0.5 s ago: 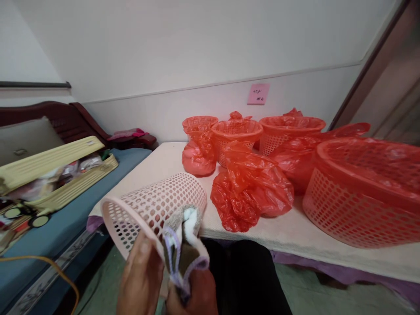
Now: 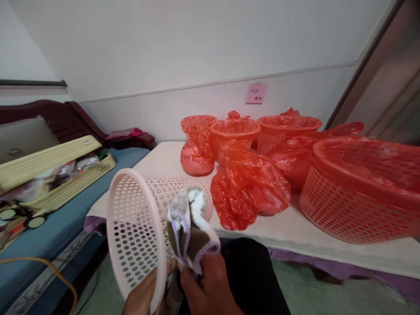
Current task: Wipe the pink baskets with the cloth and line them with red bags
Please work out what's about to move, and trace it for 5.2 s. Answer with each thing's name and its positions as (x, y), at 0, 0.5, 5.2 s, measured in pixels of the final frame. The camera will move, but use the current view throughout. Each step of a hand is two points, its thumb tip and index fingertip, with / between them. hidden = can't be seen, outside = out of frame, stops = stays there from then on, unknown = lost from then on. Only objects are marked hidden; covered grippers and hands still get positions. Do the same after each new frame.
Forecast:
pale pink mesh basket: (157, 214) (160, 215) (140, 237)
brown and white striped cloth: (190, 227) (164, 260) (201, 232)
right hand: (184, 261)/(184, 246) (168, 273)/(167, 271) (192, 244)/(193, 235)

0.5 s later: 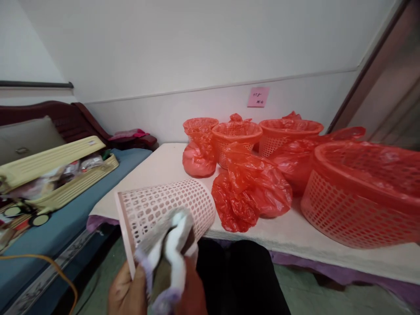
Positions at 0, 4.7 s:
pale pink mesh basket: (164, 214) (144, 236)
brown and white striped cloth: (167, 258) (203, 232)
left hand: (152, 254)/(153, 247) (118, 252)/(118, 243)
right hand: (171, 271)/(170, 269) (194, 244)/(195, 235)

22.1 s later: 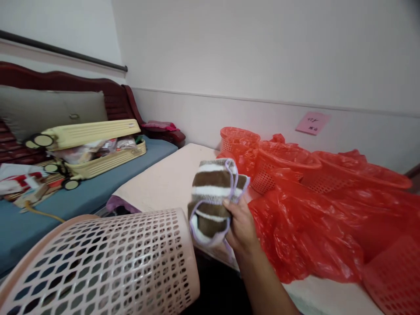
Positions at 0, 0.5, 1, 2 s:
brown and white striped cloth: (213, 199) (197, 204) hidden hidden
right hand: (223, 197)/(223, 183) (207, 219)/(207, 215) (258, 269)/(254, 263) (273, 255)/(270, 244)

